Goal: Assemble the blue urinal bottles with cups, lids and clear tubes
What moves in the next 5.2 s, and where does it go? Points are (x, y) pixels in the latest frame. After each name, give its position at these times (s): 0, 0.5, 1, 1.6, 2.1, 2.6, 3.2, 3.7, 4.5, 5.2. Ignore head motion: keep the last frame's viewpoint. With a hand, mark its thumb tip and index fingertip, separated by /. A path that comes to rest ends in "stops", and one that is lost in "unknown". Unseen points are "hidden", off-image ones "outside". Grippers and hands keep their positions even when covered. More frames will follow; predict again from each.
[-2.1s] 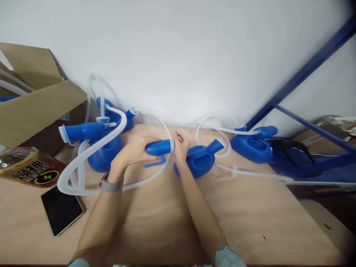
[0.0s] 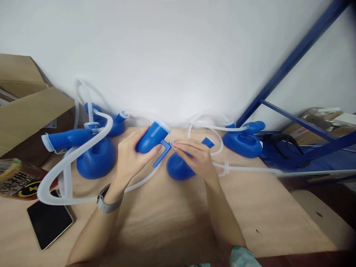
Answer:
blue cup with handle and white lid: (152, 139) (155, 140) (151, 139) (152, 139) (154, 140) (150, 139) (140, 150) (137, 153) stops
blue urinal bottle: (182, 165) (182, 165) (182, 165) (182, 165) (182, 165) (182, 165) (182, 165) (205, 163) (181, 168) (181, 163)
clear corrugated tube: (279, 173) (279, 173) (279, 173) (279, 173) (279, 173) (279, 173) (287, 176) (278, 176) (278, 158) (260, 162)
left hand: (161, 144)/(151, 127) (163, 148)/(155, 130) (159, 146)/(151, 128) (160, 144)/(152, 129) (161, 145)/(155, 131) (159, 143)/(151, 128) (142, 152)/(138, 141) (192, 172)/(191, 152) (166, 178)/(174, 155) (168, 181)/(176, 155)
right hand: (175, 149)/(168, 148) (175, 149)/(167, 146) (175, 144)/(170, 144) (175, 146)/(171, 144) (176, 147)/(167, 144) (172, 153)/(161, 143) (219, 159)/(221, 153) (239, 160)/(235, 150) (213, 142)/(217, 152) (201, 140)/(190, 135)

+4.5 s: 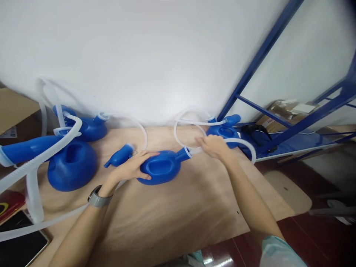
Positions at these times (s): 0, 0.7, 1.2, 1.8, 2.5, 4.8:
blue cup with handle and white lid: (121, 156) (121, 156) (121, 156) (121, 156) (121, 156) (110, 157)
blue urinal bottle: (161, 167) (162, 166) (161, 168) (165, 175) (166, 173) (156, 158)
clear corrugated tube: (249, 147) (232, 152) (232, 157) (245, 156) (245, 152) (261, 180)
left hand: (153, 178)/(160, 154) (155, 180)/(162, 154) (157, 179)/(162, 153) (181, 158)/(171, 158) (179, 156)/(179, 157) (137, 148)/(137, 144)
right hand: (196, 138)/(200, 146) (184, 137)/(174, 133) (181, 138)/(173, 135) (188, 161)/(195, 153) (185, 160)/(193, 155) (264, 114)/(274, 104)

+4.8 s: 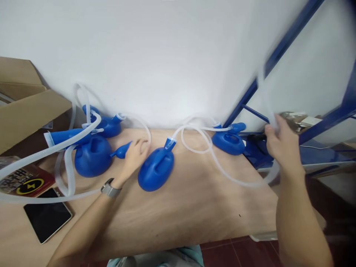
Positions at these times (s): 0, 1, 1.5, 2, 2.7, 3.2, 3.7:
blue cup with handle and white lid: (123, 151) (125, 138) (132, 136) (132, 136) (136, 140) (147, 147) (158, 136)
clear corrugated tube: (261, 183) (189, 125) (205, 135) (222, 145) (287, 194) (276, 191) (274, 129)
left hand: (149, 145)/(149, 142) (129, 143)/(126, 137) (133, 141)/(130, 133) (134, 142)/(131, 132) (138, 142)/(142, 131) (147, 145)/(153, 138) (162, 130)/(165, 130)
right hand: (265, 121)/(274, 113) (178, 138)/(175, 127) unknown

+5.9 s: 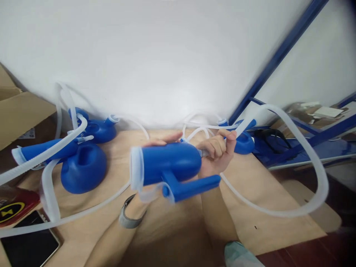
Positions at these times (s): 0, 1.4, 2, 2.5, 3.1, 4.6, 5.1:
blue cup with handle and white lid: (169, 163) (145, 135) (150, 137) (151, 137) (153, 144) (170, 145) (158, 135)
blue urinal bottle: (163, 164) (163, 164) (163, 164) (163, 164) (163, 164) (156, 160) (152, 155)
clear corrugated tube: (322, 193) outside outside outside outside outside outside
left hand: (165, 179)/(158, 132) (146, 143)/(130, 127) (151, 143)/(136, 129) (153, 145)/(138, 130) (147, 152)/(136, 133) (170, 165)/(181, 157) (160, 153)/(165, 150)
right hand: (232, 130)/(230, 141) (185, 139)/(189, 122) (179, 137)/(176, 132) (180, 136)/(177, 133) (175, 139)/(175, 124) (165, 166)/(166, 150) (172, 190)/(169, 174)

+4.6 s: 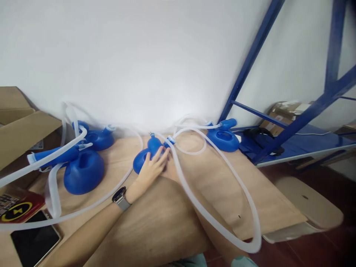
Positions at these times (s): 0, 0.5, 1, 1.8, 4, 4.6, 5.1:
blue cup with handle and white lid: (155, 146) (146, 140) (109, 129) (111, 135) stops
blue urinal bottle: (145, 161) (142, 157) (111, 145) (115, 148) stops
blue urinal bottle: (223, 139) (223, 139) (223, 139) (214, 164) (194, 172) stops
blue cup with handle and white lid: (228, 124) (228, 124) (228, 124) (220, 144) (192, 149) stops
clear corrugated tube: (177, 142) (177, 142) (177, 142) (177, 142) (177, 142) (177, 142) (147, 233)
left hand: (157, 165)/(168, 158) (149, 155)/(155, 153) (123, 139)/(124, 140) (123, 175)/(127, 175) unknown
right hand: (154, 167)/(155, 152) (161, 189)/(158, 174) (214, 162)/(211, 156) (215, 156)/(220, 149) (204, 144)/(202, 136) (193, 151)/(197, 137) (193, 151)/(198, 138)

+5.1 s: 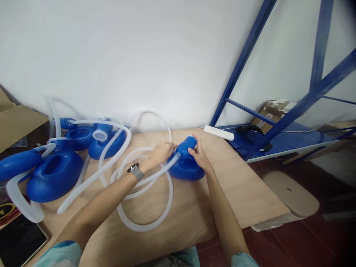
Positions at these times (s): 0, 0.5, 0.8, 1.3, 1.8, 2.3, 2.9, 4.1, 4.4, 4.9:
clear corrugated tube: (139, 228) (143, 234) (141, 233) (142, 238) (142, 241) (139, 242) (139, 240) (139, 242) (139, 242) (140, 238)
left hand: (174, 146)/(172, 151) (146, 132)/(148, 131) (166, 146)/(161, 150) (170, 150)/(162, 156) (149, 164)/(142, 167) (173, 156)/(171, 154) (174, 157)/(171, 159) (175, 158)/(166, 164) (183, 153)/(174, 162) (182, 157)/(175, 160)
right hand: (187, 147)/(192, 134) (189, 146)/(193, 133) (188, 145)/(193, 134) (188, 148)/(192, 134) (189, 149)/(193, 134) (187, 146)/(188, 140) (185, 150)/(188, 141) (186, 151)/(189, 142) stops

